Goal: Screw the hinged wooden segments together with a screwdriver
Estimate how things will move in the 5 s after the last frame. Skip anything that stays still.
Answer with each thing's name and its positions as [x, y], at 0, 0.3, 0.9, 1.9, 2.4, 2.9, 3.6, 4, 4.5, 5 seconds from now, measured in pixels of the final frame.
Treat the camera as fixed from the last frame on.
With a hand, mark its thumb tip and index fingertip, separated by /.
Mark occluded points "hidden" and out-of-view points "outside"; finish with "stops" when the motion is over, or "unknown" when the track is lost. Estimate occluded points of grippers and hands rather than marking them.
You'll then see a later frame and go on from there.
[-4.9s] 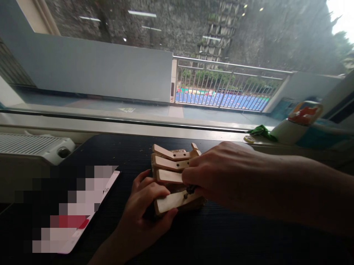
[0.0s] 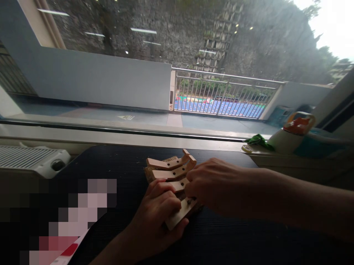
wooden rack with four curved hooks: [175, 184] [174, 184] [174, 185] [175, 187] [173, 186] [172, 186] [174, 169] [167, 168] [171, 182] [173, 177]
black-handled screwdriver: [192, 196] [198, 186] [195, 187] [196, 191] [192, 189] [197, 195] [179, 182] [175, 178] [190, 177] [196, 192]
left hand: [183, 216]/[181, 213] [184, 219]/[181, 215] [184, 216]/[182, 214] [183, 216]/[182, 214] [184, 218]/[181, 216] [161, 211]/[151, 200] [157, 172]/[159, 160] [152, 168]/[150, 164] [165, 150]/[159, 152] [175, 154]/[173, 152]
right hand: [202, 192]/[205, 209] [202, 191]/[202, 194] [197, 189]/[204, 196] [203, 193]/[203, 193] [191, 190]/[197, 195] [204, 196]/[205, 203] [183, 184]/[174, 180] [180, 181]/[171, 176] [190, 179]/[183, 178] [201, 193]/[187, 187]

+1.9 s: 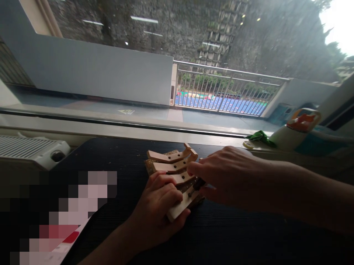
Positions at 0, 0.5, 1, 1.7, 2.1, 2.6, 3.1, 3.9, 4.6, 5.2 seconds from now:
wooden rack with four curved hooks: [175, 179] [174, 178] [173, 179] [174, 162] [168, 161] [172, 175] [173, 170] [177, 181] [157, 162] [162, 167]
black-handled screwdriver: [197, 183] [194, 182] [198, 188] [179, 175] [176, 171] [191, 170] [197, 184] [189, 160] [197, 162] [199, 162]
left hand: [184, 208]/[183, 206] [185, 209]/[182, 208] [161, 203]/[152, 192] [157, 165]/[159, 153] [153, 160]/[150, 157] [165, 143]/[159, 145] [176, 148]/[174, 146] [167, 155]/[163, 156] [143, 151]/[136, 147] [141, 162]/[142, 146]
right hand: [204, 185]/[204, 185] [192, 182]/[199, 187] [205, 188]/[206, 196] [184, 177]/[175, 172] [181, 174]/[172, 168] [192, 172]/[184, 171] [202, 185]/[188, 180] [191, 166]/[182, 156] [198, 164]/[191, 157] [201, 163]/[193, 160]

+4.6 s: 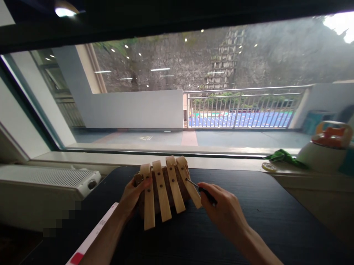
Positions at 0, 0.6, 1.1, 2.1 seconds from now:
wooden rack with four curved hooks: [165, 190] [169, 195] [176, 196] hidden
black-handled screwdriver: [202, 191] [205, 190] [206, 187] [194, 186]
left hand: [153, 179]/[149, 176] [150, 191]/[153, 175] [182, 172]/[186, 162] unknown
right hand: [203, 192]/[196, 185] [206, 191]/[199, 188] [208, 191]/[201, 182] [194, 189]/[190, 189]

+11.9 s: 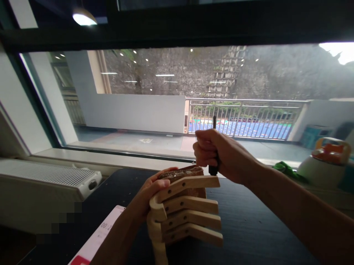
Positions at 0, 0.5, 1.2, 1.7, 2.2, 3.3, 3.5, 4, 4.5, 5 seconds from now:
wooden rack with four curved hooks: [183, 210] [182, 209] [183, 211] [175, 203] [177, 205] [186, 208] [182, 217] [187, 213] [191, 218] [190, 216]
black-handled screwdriver: [213, 155] [219, 142] [212, 161] [220, 172] [192, 168] [159, 187] [171, 176] [193, 153] [211, 153] [220, 183]
left hand: [170, 182]/[178, 168] [172, 182]/[179, 169] [171, 183]/[179, 170] [162, 170]/[175, 170] [161, 171]/[170, 167] unknown
right hand: [194, 134]/[212, 146] [202, 131]/[219, 149] [199, 147]/[209, 162] [223, 179]/[214, 171] [198, 168]/[196, 174] [156, 192]/[147, 185] [167, 173]/[165, 170] [180, 159]/[191, 170] [197, 161]/[206, 173] [216, 188]/[221, 184]

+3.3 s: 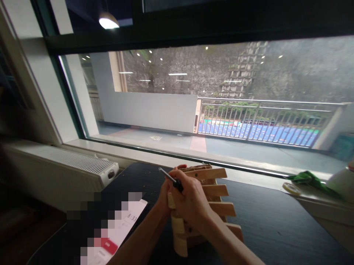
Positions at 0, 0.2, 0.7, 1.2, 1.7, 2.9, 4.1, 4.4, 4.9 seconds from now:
wooden rack with four curved hooks: [202, 206] [198, 214] [203, 211] [207, 216] [206, 214] [189, 190] [193, 178] [198, 186] [192, 175]
black-handled screwdriver: [175, 183] [189, 173] [211, 153] [231, 154] [241, 185] [203, 182] [197, 176] [196, 197] [190, 189]
right hand: [173, 187]/[165, 179] [185, 170]/[182, 167] [198, 157]/[208, 169] [216, 160]/[225, 173] [237, 189]/[241, 186] [214, 195]/[205, 192] [204, 184]/[199, 182] [199, 205]/[191, 201] [195, 194]/[188, 193]

